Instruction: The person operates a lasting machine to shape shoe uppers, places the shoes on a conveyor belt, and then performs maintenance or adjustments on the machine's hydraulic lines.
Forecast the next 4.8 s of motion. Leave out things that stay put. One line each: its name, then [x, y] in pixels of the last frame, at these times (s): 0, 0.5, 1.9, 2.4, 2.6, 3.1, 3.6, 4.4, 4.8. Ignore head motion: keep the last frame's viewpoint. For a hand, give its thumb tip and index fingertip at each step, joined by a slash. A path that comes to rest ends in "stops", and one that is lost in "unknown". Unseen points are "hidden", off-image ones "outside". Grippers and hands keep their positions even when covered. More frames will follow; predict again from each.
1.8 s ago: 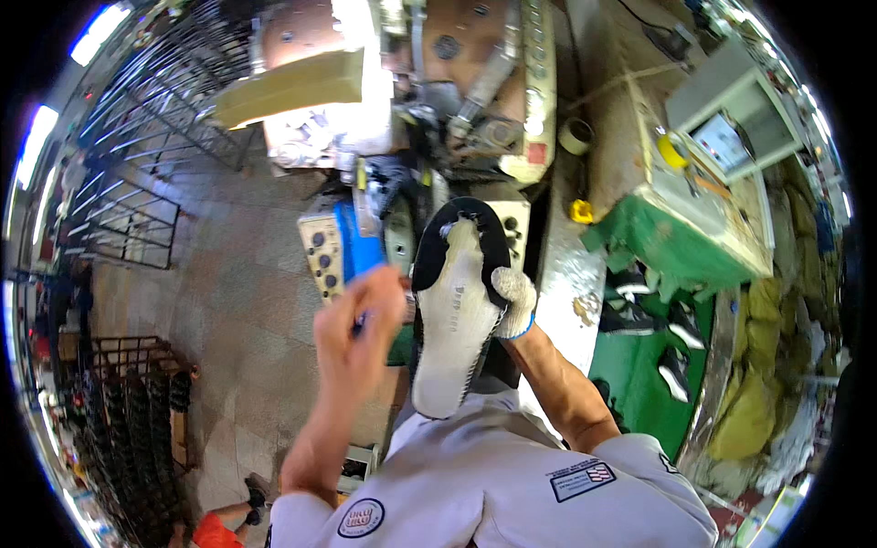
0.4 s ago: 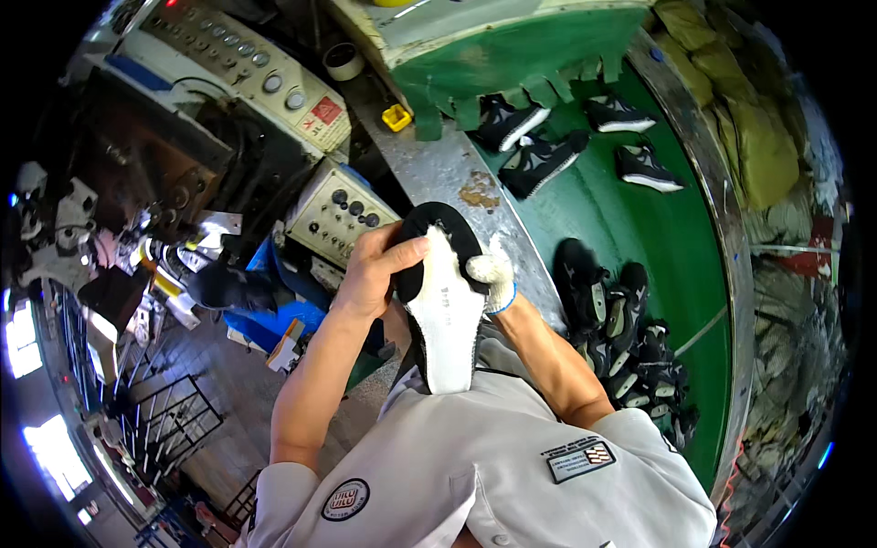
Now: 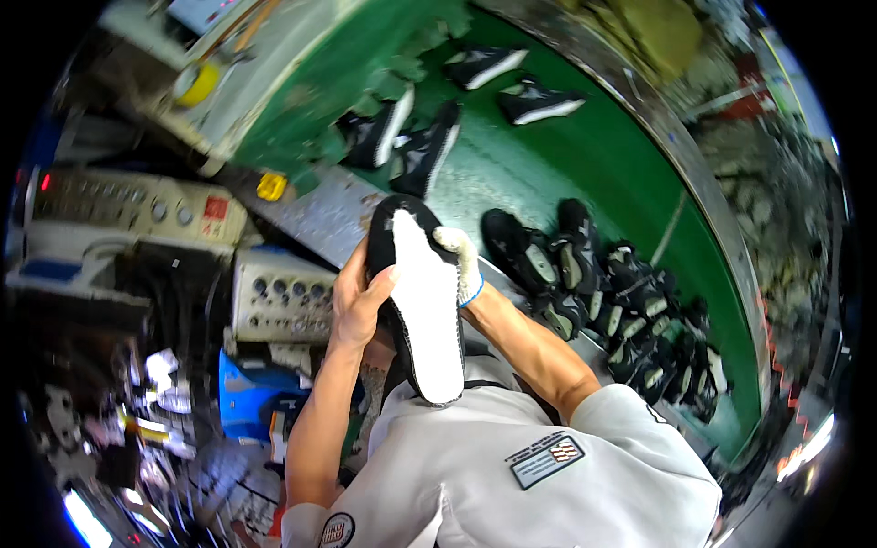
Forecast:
black sneaker upper on last: [418, 297] [556, 224] hidden hidden hidden hidden hidden hidden hidden
black sneaker upper on last: hidden hidden hidden hidden hidden hidden hidden [300, 407] [296, 511]
black sneaker upper on last: [537, 103] [537, 103] [232, 416] [198, 430] [200, 423] [195, 428] [209, 434] [207, 445] [207, 445]
left hand: [396, 268]/[388, 228] [391, 290]/[391, 285] [209, 425]/[206, 417] [204, 435]/[198, 425] [216, 428]/[216, 410] [217, 422]/[212, 415] [222, 421]/[225, 407] [316, 409]/[315, 413] [312, 526]/[297, 514]
right hand: [435, 229]/[409, 228] [526, 172]/[548, 176] [214, 397]/[214, 380] [195, 403]/[195, 396] [195, 399]/[196, 393] [199, 397]/[204, 402] [200, 395]/[207, 392] [269, 362]/[271, 339] [250, 456]/[243, 429]

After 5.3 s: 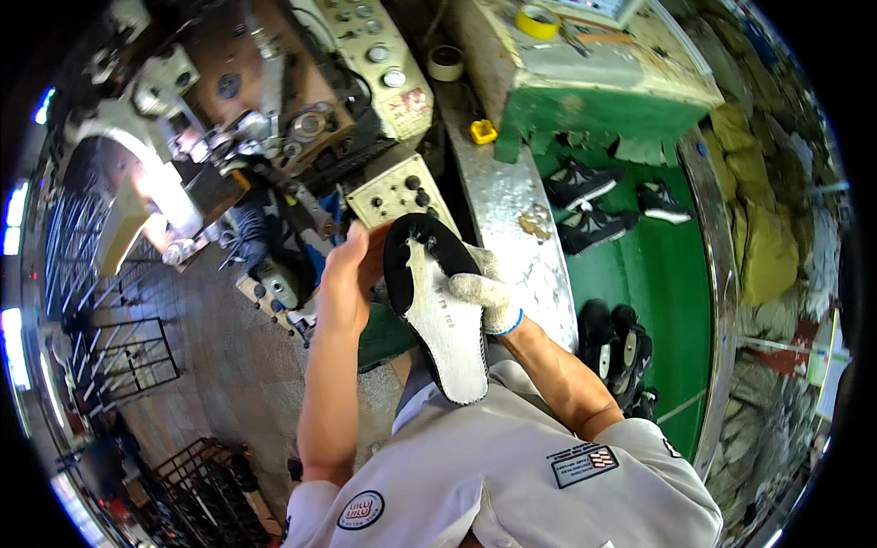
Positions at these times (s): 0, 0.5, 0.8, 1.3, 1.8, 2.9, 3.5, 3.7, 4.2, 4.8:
black sneaker upper on last: [436, 304] [561, 300] [647, 349] hidden hidden hidden hidden hidden hidden hidden
black sneaker upper on last: [260, 253] hidden hidden hidden hidden hidden hidden hidden hidden [350, 302]
black sneaker upper on last: [595, 227] [595, 227] [595, 227] [593, 240] [388, 247] [262, 228] [260, 226] [261, 228] [263, 230] [266, 239]
left hand: [366, 230]/[397, 225] [560, 232]/[556, 235] [509, 271]/[502, 278] [456, 283]/[454, 287] [340, 218]/[348, 218] [256, 245]/[271, 229] [257, 239]/[265, 222] [259, 238]/[266, 220] [267, 239]/[273, 223] [362, 319]/[339, 326]
right hand: [457, 287]/[428, 248] [579, 275]/[558, 255] [643, 291]/[648, 308] [594, 244]/[593, 241] [417, 226]/[403, 214] [278, 201]/[278, 195] [284, 202]/[282, 204] [286, 203]/[284, 206] [285, 202]/[284, 214] [428, 228]/[430, 223]

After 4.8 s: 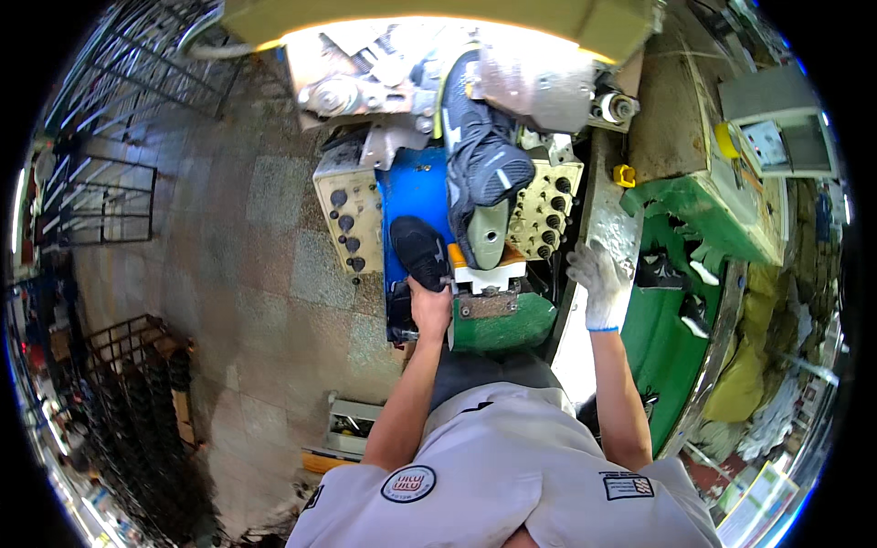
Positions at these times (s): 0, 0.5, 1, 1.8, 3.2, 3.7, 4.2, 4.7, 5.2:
black sneaker upper on last: [421, 255] [413, 287] [464, 290] [559, 293] [634, 350] hidden hidden hidden hidden
black sneaker upper on last: [660, 273] [660, 273] [660, 273] [660, 273] [660, 273] [652, 287] [529, 227] [483, 149] [481, 151]
left hand: [445, 285]/[408, 278] [411, 327]/[390, 295] [493, 381]/[473, 300] [655, 293]/[647, 279] [613, 301]/[603, 298] [619, 242]/[607, 234] [467, 168]/[459, 169] [412, 124]/[415, 117] [417, 152]/[447, 152]
right hand: [605, 252]/[593, 242] [592, 276]/[587, 247] [524, 384]/[575, 287] [607, 352]/[655, 302] [653, 290]/[647, 300] [663, 296]/[649, 279] [561, 205]/[537, 190] [509, 136]/[492, 124] [502, 139]/[485, 135]

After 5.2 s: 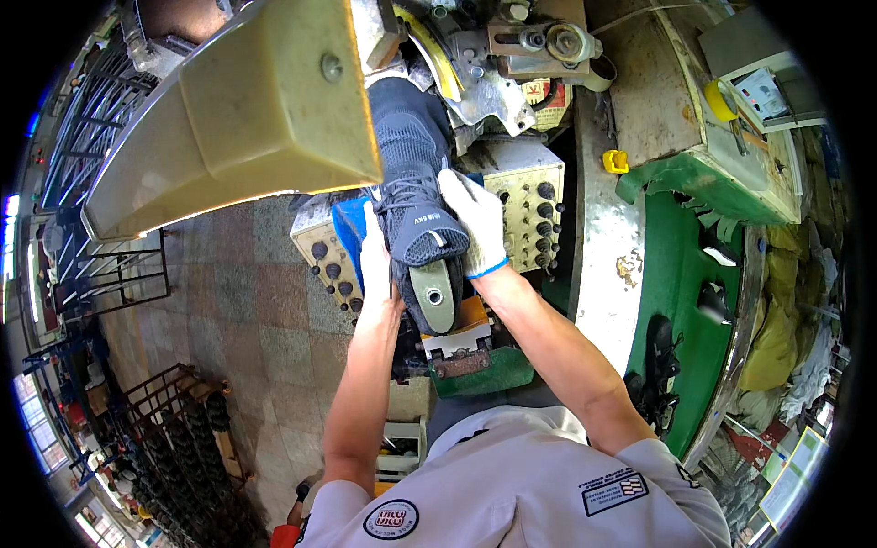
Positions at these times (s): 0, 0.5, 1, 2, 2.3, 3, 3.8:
black sneaker upper on last: hidden hidden [409, 295] [380, 371] [353, 490] [708, 405] [697, 382]
black sneaker upper on last: [415, 205] [423, 219] [414, 227] stops
left hand: [364, 209]/[399, 197] [390, 216]/[385, 199] [427, 313]/[400, 304] [391, 361]/[375, 343] [340, 464]/[331, 399] [635, 321]/[638, 294] [663, 306]/[645, 302]
right hand: [446, 177]/[431, 173] [449, 172]/[430, 183] [575, 260]/[567, 241] [572, 295]/[562, 263] [435, 450]/[423, 337] [627, 376]/[669, 331] [678, 381]/[681, 372]

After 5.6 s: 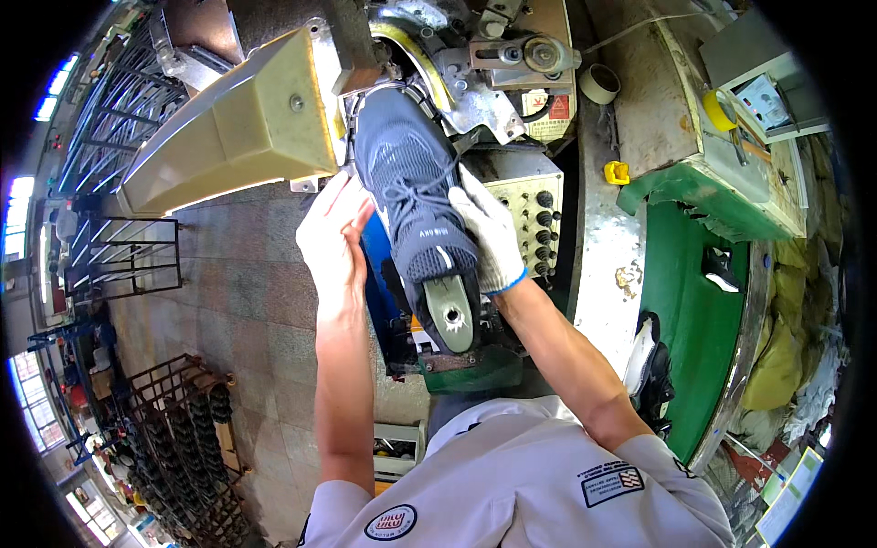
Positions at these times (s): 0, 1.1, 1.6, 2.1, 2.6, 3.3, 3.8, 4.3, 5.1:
black sneaker upper on last: [406, 227] [406, 227] [406, 227] [395, 297] [365, 399] [656, 362] [628, 363] [628, 363] hidden
black sneaker upper on last: [418, 216] [405, 199] [384, 243] [384, 243] [384, 243] hidden hidden hidden hidden
black sneaker upper on last: [719, 269] [719, 269] [719, 269] [719, 269] [719, 269] [719, 269] [719, 269] [713, 286] [464, 255]
left hand: [346, 197]/[345, 179] [373, 202]/[400, 196] [396, 286]/[380, 278] [434, 298]/[401, 290] [404, 399]/[330, 378] [498, 247]/[461, 218] [368, 236]/[339, 207] [380, 262]/[369, 255] [396, 222]/[389, 205]
right hand: [454, 195]/[451, 169] [438, 178]/[426, 174] [525, 230]/[513, 220] [587, 287]/[581, 272] [406, 422]/[417, 312] [681, 332]/[668, 331] [710, 281]/[701, 296] [713, 299]/[708, 283] [500, 236]/[489, 204]

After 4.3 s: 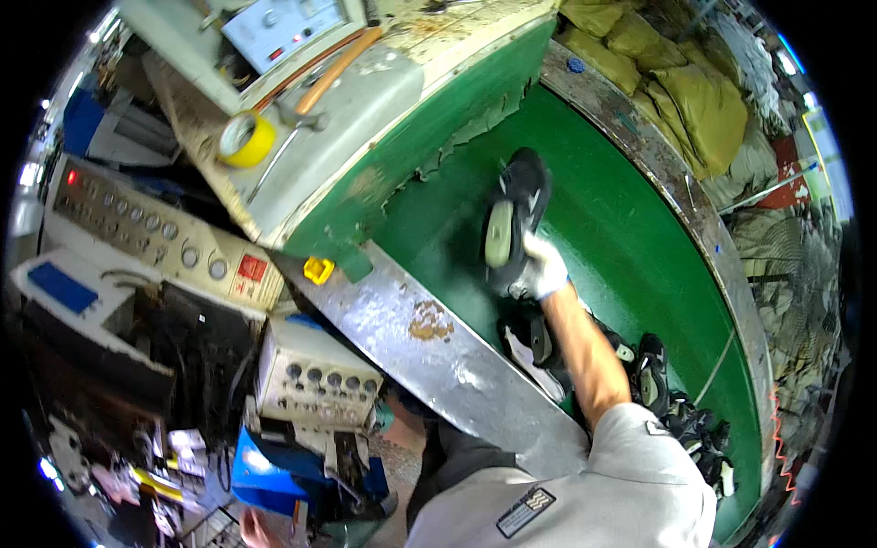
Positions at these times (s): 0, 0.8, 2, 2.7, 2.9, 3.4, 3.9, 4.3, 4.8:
black sneaker upper on last: hidden hidden hidden hidden hidden [308, 532] outside outside [373, 526]
black sneaker upper on last: [514, 222] [247, 498] [215, 487] [226, 505] stops
left hand: [252, 504]/[250, 501] [229, 491]/[224, 481] [224, 481]/[227, 469] [269, 482]/[269, 472] [361, 490]/[326, 485] [328, 528]/[318, 521] outside/[309, 530] [279, 489]/[294, 474] [356, 464]/[363, 442]
right hand: [529, 233]/[512, 220] [241, 484]/[235, 459] [220, 465]/[223, 465] [239, 451]/[243, 435] [295, 440]/[299, 424] [287, 470]/[291, 444] [260, 543]/[249, 520] [324, 537]/[296, 470] [387, 482]/[363, 419]

